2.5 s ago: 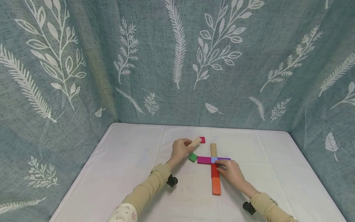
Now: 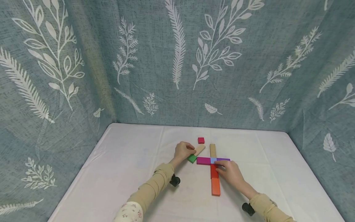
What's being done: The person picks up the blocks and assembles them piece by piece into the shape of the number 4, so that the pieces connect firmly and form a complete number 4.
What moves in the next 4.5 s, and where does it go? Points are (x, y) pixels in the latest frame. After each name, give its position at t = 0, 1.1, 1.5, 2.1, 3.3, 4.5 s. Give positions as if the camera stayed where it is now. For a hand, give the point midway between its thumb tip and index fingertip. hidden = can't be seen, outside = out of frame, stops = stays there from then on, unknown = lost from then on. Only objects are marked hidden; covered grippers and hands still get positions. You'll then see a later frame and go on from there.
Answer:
left hand: (188, 149) (186, 138) (187, 134) (191, 139) (194, 135) unknown

